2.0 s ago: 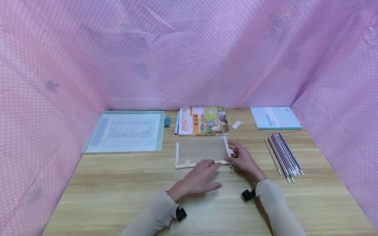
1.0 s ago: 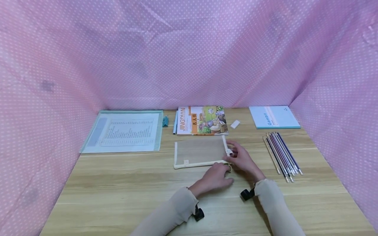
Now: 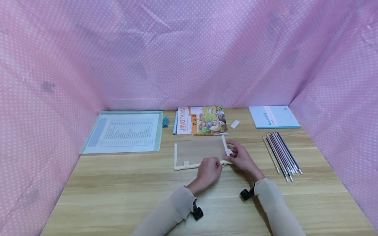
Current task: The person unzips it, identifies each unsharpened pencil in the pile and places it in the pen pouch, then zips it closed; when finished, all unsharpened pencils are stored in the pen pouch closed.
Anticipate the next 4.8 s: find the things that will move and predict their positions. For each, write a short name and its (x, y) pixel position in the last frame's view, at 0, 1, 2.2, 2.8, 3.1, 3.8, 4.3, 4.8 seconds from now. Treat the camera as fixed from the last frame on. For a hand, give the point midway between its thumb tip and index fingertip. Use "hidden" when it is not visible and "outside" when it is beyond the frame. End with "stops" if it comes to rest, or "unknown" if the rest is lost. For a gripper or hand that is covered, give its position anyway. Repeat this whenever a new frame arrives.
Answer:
left hand: (220, 169) (205, 169) (184, 169) (172, 171) (168, 171) (165, 170) (166, 174) (175, 167)

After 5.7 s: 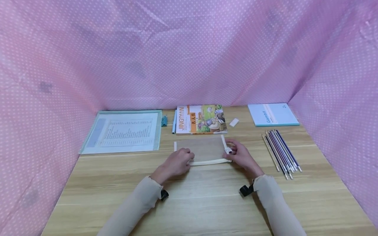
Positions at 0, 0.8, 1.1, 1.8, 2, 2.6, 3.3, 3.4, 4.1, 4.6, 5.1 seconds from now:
mesh zip pen pouch: (200, 151) (201, 151) (201, 151) (200, 154) (200, 155) (199, 157) (192, 164) (192, 164) (188, 167) stops
left hand: (190, 164) (196, 162) (198, 161) (201, 165) (202, 165) (202, 166) (198, 166) (198, 166) (195, 167) stops
right hand: (224, 148) (224, 149) (224, 149) (223, 149) (223, 149) (223, 148) (231, 144) (233, 143) (261, 138) (290, 139) (293, 144)

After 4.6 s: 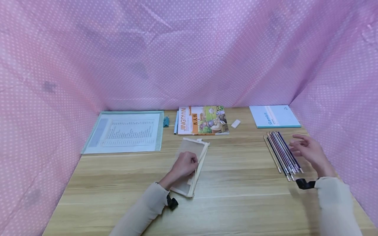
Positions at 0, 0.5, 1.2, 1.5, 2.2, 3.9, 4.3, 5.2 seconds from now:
dark blue pencil: (290, 151) (290, 151) (299, 150) (300, 150) (301, 151) (284, 153) (271, 156) (237, 165)
right hand: (292, 140) (294, 146) (300, 146) (298, 147) (300, 149) (285, 150) (272, 153) (234, 163)

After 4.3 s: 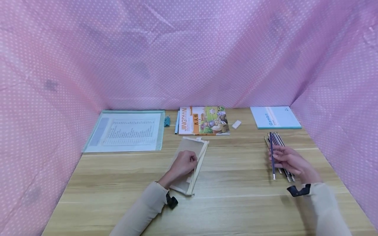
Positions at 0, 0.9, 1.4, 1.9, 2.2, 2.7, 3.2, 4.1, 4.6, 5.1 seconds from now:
dark blue pencil: (272, 156) (238, 165) (224, 170) (211, 171) (206, 171) (200, 170) (198, 169) (195, 165) (194, 165) (185, 163)
right hand: (273, 154) (235, 163) (221, 167) (208, 167) (202, 165) (199, 161) (199, 160) (197, 162) (196, 165) (200, 165)

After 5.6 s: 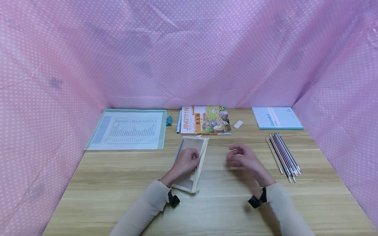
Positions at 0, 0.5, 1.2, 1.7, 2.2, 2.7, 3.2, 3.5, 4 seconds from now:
black pencil: hidden hidden (290, 153) (290, 153) (295, 151) (306, 152) (311, 152) stops
right hand: (229, 154) (268, 146) (299, 150) (297, 152) (301, 152) (310, 154) (316, 154) (313, 148) (291, 148)

